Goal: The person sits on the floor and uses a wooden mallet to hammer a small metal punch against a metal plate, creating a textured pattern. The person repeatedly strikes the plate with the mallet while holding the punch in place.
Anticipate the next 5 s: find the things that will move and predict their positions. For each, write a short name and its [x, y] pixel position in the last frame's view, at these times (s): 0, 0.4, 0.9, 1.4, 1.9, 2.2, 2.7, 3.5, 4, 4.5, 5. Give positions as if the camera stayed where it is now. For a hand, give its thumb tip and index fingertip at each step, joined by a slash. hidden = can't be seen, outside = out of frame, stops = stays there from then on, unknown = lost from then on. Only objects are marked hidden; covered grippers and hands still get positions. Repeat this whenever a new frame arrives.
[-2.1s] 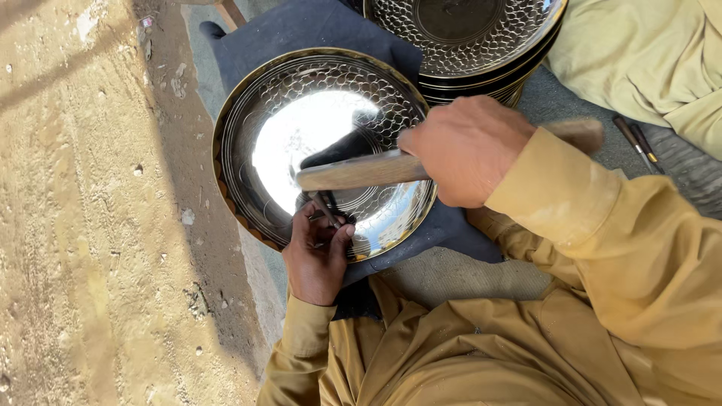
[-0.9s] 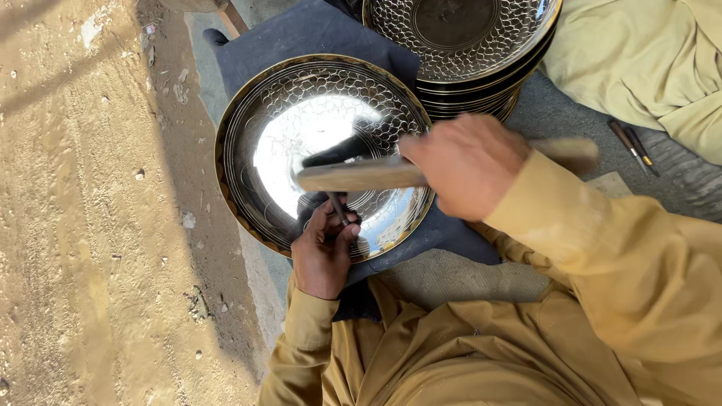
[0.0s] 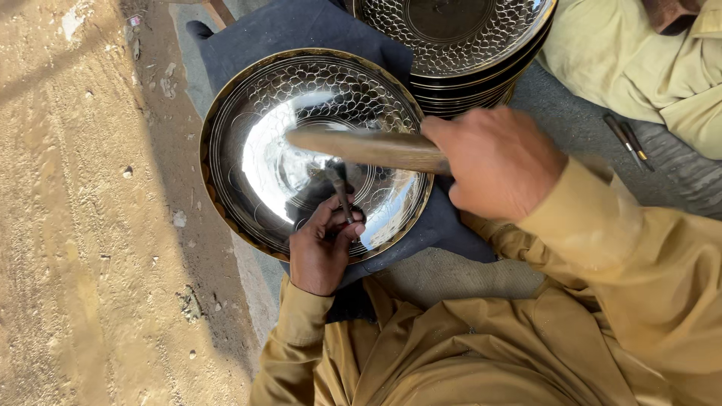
wooden mallet stick: [434, 155] [482, 223] [472, 269] [425, 170] [401, 138] [382, 132] [425, 157] [492, 148] [472, 146] [433, 115] [421, 136]
small metal punch: [344, 203] [387, 223] [393, 249] [327, 214] [311, 233] [310, 230] [337, 215] [273, 240] [264, 302] [264, 245] [327, 216]
shiny gold-rimmed metal plate: [317, 158] [317, 158] [317, 158] [317, 158] [317, 158] [317, 158] [317, 158] [317, 158] [323, 184] [340, 165] [331, 160]
left hand: [360, 226]/[349, 193] [370, 241]/[392, 212] [375, 262]/[400, 249] [349, 235]/[331, 208] [342, 236]/[320, 227] [343, 234]/[318, 224] [356, 238]/[344, 208] [304, 245]/[278, 229] [297, 289]/[273, 279] [285, 245]/[260, 231] [354, 229]/[323, 205]
right hand: [467, 172]/[444, 143] [486, 257]/[503, 239] [473, 277]/[480, 256] [448, 198]/[443, 163] [381, 151]/[375, 141] [351, 157]/[353, 150] [455, 172]/[435, 146] [505, 182]/[516, 136] [508, 185]/[493, 95] [452, 161]/[460, 111] [456, 156]/[439, 114]

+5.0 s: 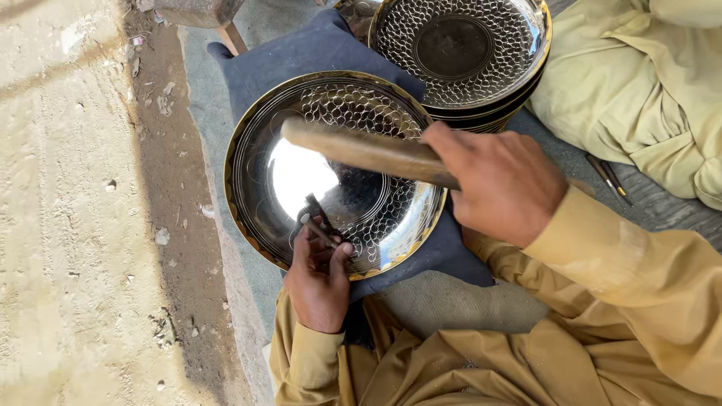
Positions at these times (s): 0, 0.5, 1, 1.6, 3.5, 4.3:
wooden mallet stick: [417, 161] [403, 167] [386, 148] [458, 216] [482, 311] [499, 253]
small metal punch: [322, 233] [314, 246] [311, 249] [362, 229] outside [344, 238]
left hand: [346, 247]/[318, 223] [342, 250]/[318, 247] [343, 249]/[317, 243] [368, 254]/[368, 216] outside [364, 263]/[346, 225]
right hand: [448, 181]/[435, 142] [373, 180]/[369, 172] [348, 175]/[342, 157] [490, 240]/[475, 206] [483, 353]/[487, 308] [489, 298]/[513, 253]

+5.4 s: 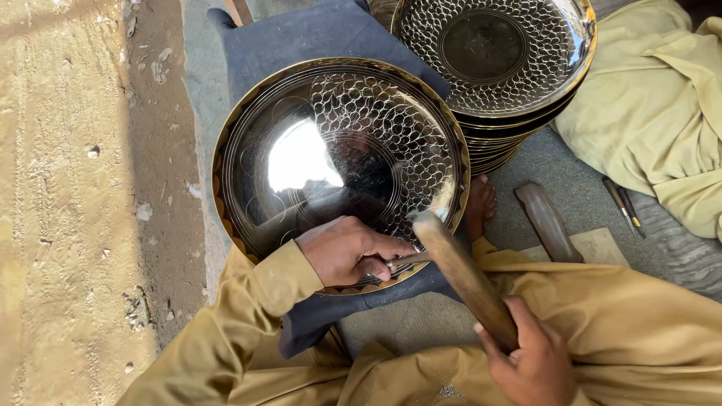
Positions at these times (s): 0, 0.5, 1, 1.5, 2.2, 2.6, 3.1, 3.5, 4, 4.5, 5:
wooden mallet stick: [476, 291] [495, 293] [475, 303] [507, 256] [485, 226] [484, 295] [480, 303] [479, 264] [494, 229] [483, 277] [468, 289]
small metal punch: [411, 259] [413, 271] [410, 276] [355, 224] [386, 232] [414, 252] [416, 268] [385, 232] [355, 226] [391, 239] [412, 253]
left hand: [390, 278]/[415, 251] [382, 277]/[420, 266] [379, 279]/[415, 270] [368, 247]/[360, 219] [378, 257]/[385, 222] [379, 259]/[419, 244] [372, 263]/[420, 259] [372, 251]/[383, 222] [367, 250]/[355, 217] [367, 256]/[396, 227] [362, 249]/[415, 240]
right hand: [479, 326]/[504, 307] [478, 320]/[504, 306] [474, 322]/[499, 307] [495, 294]/[516, 266] [515, 278]/[512, 234] [491, 329]/[505, 301] [480, 328]/[499, 304] [497, 298]/[506, 265] [519, 257]/[502, 199] [496, 317]/[504, 274] [474, 319]/[495, 293]

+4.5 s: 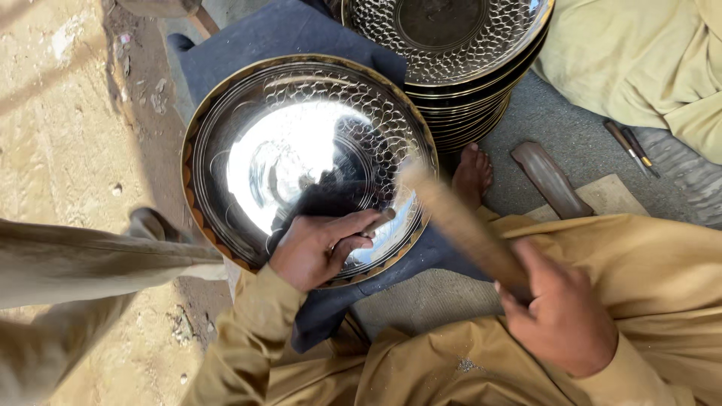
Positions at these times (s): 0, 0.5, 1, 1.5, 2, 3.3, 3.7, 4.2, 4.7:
wooden mallet stick: [483, 248] [470, 263] [465, 188] [474, 168] [459, 193] [460, 210] [487, 173] [464, 193] [454, 222]
small metal punch: [379, 221] [401, 232] [308, 215] [317, 221] [345, 206] [367, 209] [312, 217] [346, 221] [369, 226]
left hand: [359, 242]/[381, 208] [352, 235]/[402, 219] [335, 226]/[308, 201] [339, 221]/[313, 212] [355, 226]/[350, 199] [357, 227]/[369, 194] [338, 232]/[319, 208] [353, 252]/[346, 210] [362, 252]/[363, 214]
right hand: [500, 289]/[505, 243] [480, 293]/[499, 264] [495, 231]/[495, 186] [446, 166]/[444, 144] [506, 232]/[487, 181] [492, 246]/[493, 201] [509, 231]/[516, 183] [490, 231]/[494, 187] [480, 251]/[477, 209]

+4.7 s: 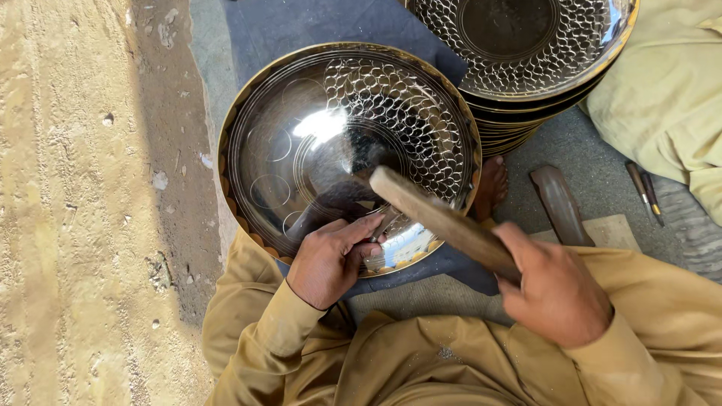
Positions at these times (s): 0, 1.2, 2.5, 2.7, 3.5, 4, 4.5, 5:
wooden mallet stick: [468, 235] [480, 156] [524, 137] [474, 168] [445, 149] [478, 211] [507, 277] [488, 213]
small metal punch: [384, 223] [322, 237] [352, 225] [351, 229] [340, 228] [379, 217] [414, 252] [342, 227]
left hand: [371, 248]/[380, 211] [341, 243]/[317, 229] [369, 250]/[351, 219] [367, 248]/[352, 217] [365, 241]/[342, 224] [383, 245]/[381, 210] [397, 265]/[425, 240] [366, 245]/[344, 217]
right hand: [489, 269]/[494, 227] [448, 168]/[431, 139] [485, 210]/[523, 173] [496, 209]/[505, 153] [437, 158]/[416, 126] [514, 253]/[501, 200] [494, 309]/[512, 288] [492, 257]/[506, 222]

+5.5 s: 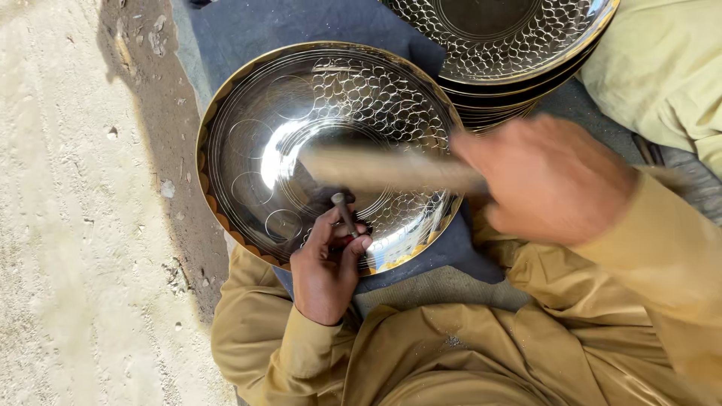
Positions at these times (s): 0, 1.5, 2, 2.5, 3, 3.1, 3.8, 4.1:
wooden mallet stick: [474, 175] [464, 162] [455, 147] [501, 227] [485, 266] [548, 251] [465, 136] [477, 131]
small metal punch: [346, 215] [333, 226] [341, 219] [396, 220] [419, 249] [365, 207] [331, 227] [340, 228]
left hand: [365, 238]/[349, 205] [363, 236]/[333, 219] [367, 235]/[343, 211] [388, 244]/[398, 207] [386, 256]/[420, 233] [382, 238]/[384, 203] [367, 235]/[338, 224] [372, 235]/[343, 223]
right hand: [507, 191]/[473, 155] [449, 178]/[427, 150] [462, 166]/[445, 149] [519, 261]/[523, 215] [496, 292]/[518, 267] [507, 273]/[537, 253] [441, 154]/[423, 134] [413, 152]/[410, 139]

